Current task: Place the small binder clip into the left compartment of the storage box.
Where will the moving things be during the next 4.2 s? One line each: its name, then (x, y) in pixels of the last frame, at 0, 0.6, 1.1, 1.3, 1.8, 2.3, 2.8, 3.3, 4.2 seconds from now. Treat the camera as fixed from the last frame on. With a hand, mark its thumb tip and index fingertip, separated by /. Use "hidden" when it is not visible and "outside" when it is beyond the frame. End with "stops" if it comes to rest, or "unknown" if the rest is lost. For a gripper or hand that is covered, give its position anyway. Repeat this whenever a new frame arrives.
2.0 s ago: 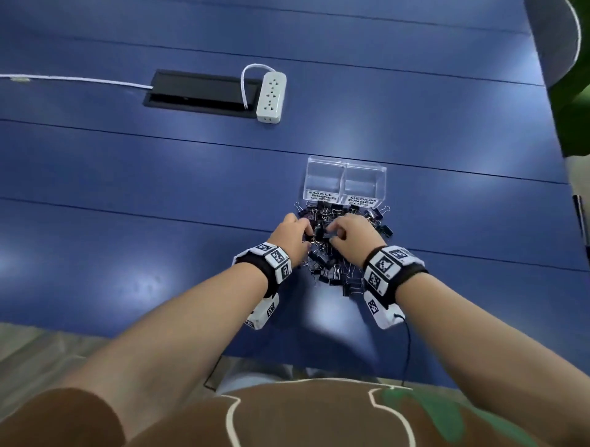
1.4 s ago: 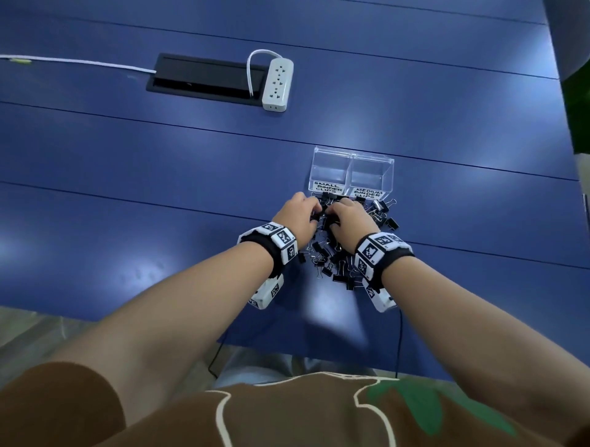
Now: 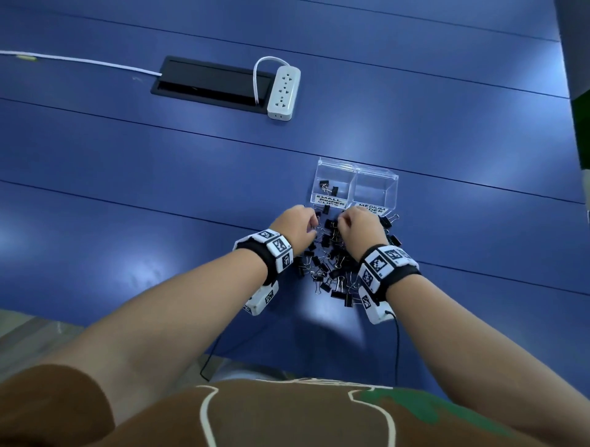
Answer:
left hand: (313, 230)/(314, 226) (309, 231)/(314, 232) (308, 223)/(314, 214) (307, 222)/(309, 213) (308, 221)/(308, 219) (339, 185)/(333, 174) (284, 234)/(282, 227) (274, 244)/(277, 236) (283, 257)/(295, 246)
right hand: (343, 214)/(343, 222) (329, 214)/(333, 219) (333, 221)/(339, 222) (346, 178)/(353, 183) (331, 204)/(323, 204) (330, 226)/(329, 224) (313, 230)/(322, 234) (305, 231)/(299, 221) (337, 164)/(341, 167)

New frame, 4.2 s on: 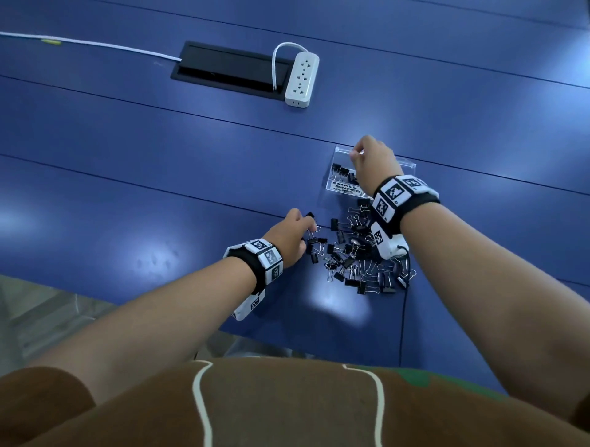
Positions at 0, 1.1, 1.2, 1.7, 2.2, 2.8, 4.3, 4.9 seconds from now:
small black binder clip: (310, 217) (331, 204) (338, 183) (356, 162) hidden hidden hidden hidden
small black binder clip: hidden (358, 197) (372, 178) hidden hidden hidden hidden hidden
left hand: (299, 241)/(310, 231) (329, 207)/(329, 202) (339, 189)/(342, 182) (358, 167)/(358, 162) (316, 230)/(323, 230) (317, 247)/(318, 238) (353, 165)/(355, 164) (330, 266)/(338, 257)
right hand: (355, 150)/(358, 153) (356, 205)/(355, 198) (374, 179)/(368, 171) (361, 226)/(354, 224) (339, 242)/(334, 234) (343, 259)/(337, 250) (348, 262)/(345, 255) (364, 240)/(370, 237)

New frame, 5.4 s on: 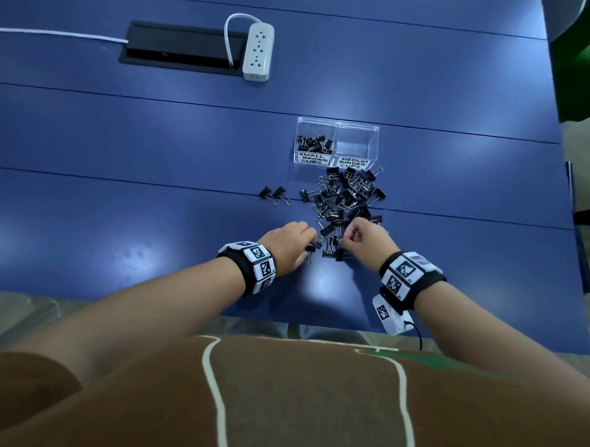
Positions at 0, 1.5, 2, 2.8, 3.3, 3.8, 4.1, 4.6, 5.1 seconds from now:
small black binder clip: hidden (299, 245) (299, 243) (316, 183) (326, 145) hidden hidden hidden hidden
left hand: (306, 252)/(311, 240) (289, 220)/(297, 222) (294, 243)/(298, 239) (304, 170)/(307, 169) (318, 146)/(323, 143) (308, 196)/(311, 193) (326, 192)/(311, 186) (314, 189)/(314, 185) (312, 129)/(313, 124)
right hand: (342, 239)/(349, 240) (330, 235)/(324, 227) (319, 231)/(323, 224) (341, 151)/(338, 154) (344, 200)/(341, 199) (331, 198)/(330, 196) (367, 179)/(360, 178) (332, 184)/(332, 180) (346, 141)/(343, 150)

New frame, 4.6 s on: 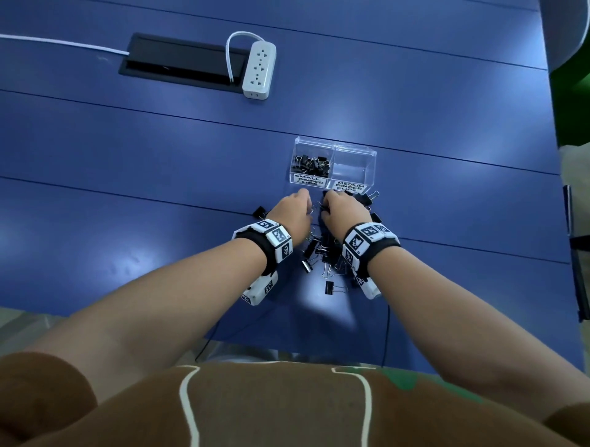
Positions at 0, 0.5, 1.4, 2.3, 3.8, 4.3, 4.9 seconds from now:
left hand: (308, 212)/(308, 207) (309, 152)/(310, 147) (317, 236)/(313, 226) (310, 239)/(322, 235) (316, 218)/(320, 218) (315, 241)/(321, 235) (304, 239)/(314, 233)
right hand: (326, 207)/(328, 202) (342, 166)/(339, 174) (343, 233)/(339, 227) (344, 229)/(346, 226) (322, 153)/(318, 155) (344, 207)/(335, 208) (341, 210)/(339, 203)

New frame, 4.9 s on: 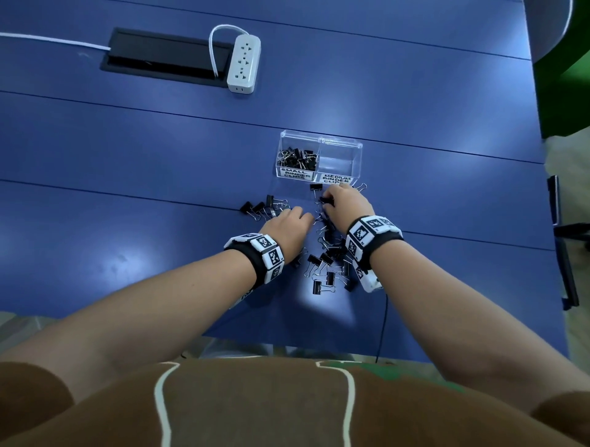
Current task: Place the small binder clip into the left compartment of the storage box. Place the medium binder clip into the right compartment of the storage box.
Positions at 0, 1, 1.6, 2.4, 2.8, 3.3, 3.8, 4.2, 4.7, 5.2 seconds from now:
small black binder clip: hidden (329, 213) (308, 159) hidden hidden hidden hidden hidden hidden hidden
left hand: (292, 233)/(302, 227) (318, 223)/(320, 216) (306, 159)/(307, 155) (289, 227)/(296, 216) (311, 209)/(321, 192) (308, 214)/(309, 207) (292, 149)/(298, 146) (269, 166)/(278, 165) (284, 233)/(290, 222) (308, 263)/(311, 254)
right hand: (328, 203)/(326, 196) (344, 206)/(343, 207) (331, 203)/(328, 202) (327, 161)/(322, 171) (334, 218)/(323, 209) (324, 218)/(329, 213) (321, 201)/(320, 203) (313, 148)/(314, 146) (334, 231)/(328, 234) (356, 243)/(349, 240)

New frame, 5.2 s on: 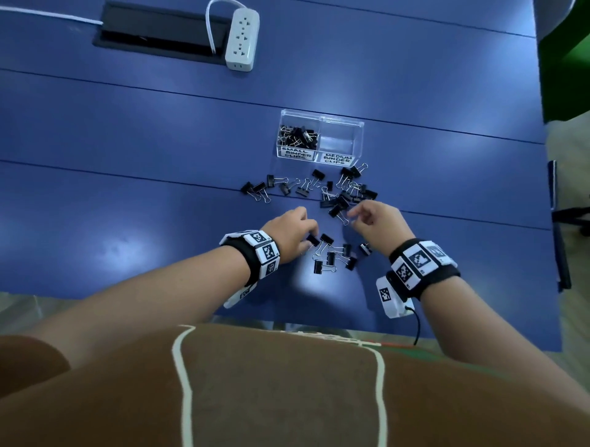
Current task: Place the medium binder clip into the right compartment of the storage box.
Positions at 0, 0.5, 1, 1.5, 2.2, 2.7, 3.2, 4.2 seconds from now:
left hand: (310, 242)/(313, 234) (328, 258)/(335, 245) (318, 238)/(318, 232) (337, 199)/(340, 181) (309, 174)/(318, 171) (305, 195)/(312, 188) (323, 203)/(327, 197) (324, 190)/(323, 183)
right hand: (358, 222)/(350, 219) (363, 237)/(366, 233) (369, 243)/(373, 238) (343, 216)/(350, 207) (357, 197)/(364, 192) (373, 202)/(371, 204) (342, 198)/(348, 191) (407, 191)/(397, 187)

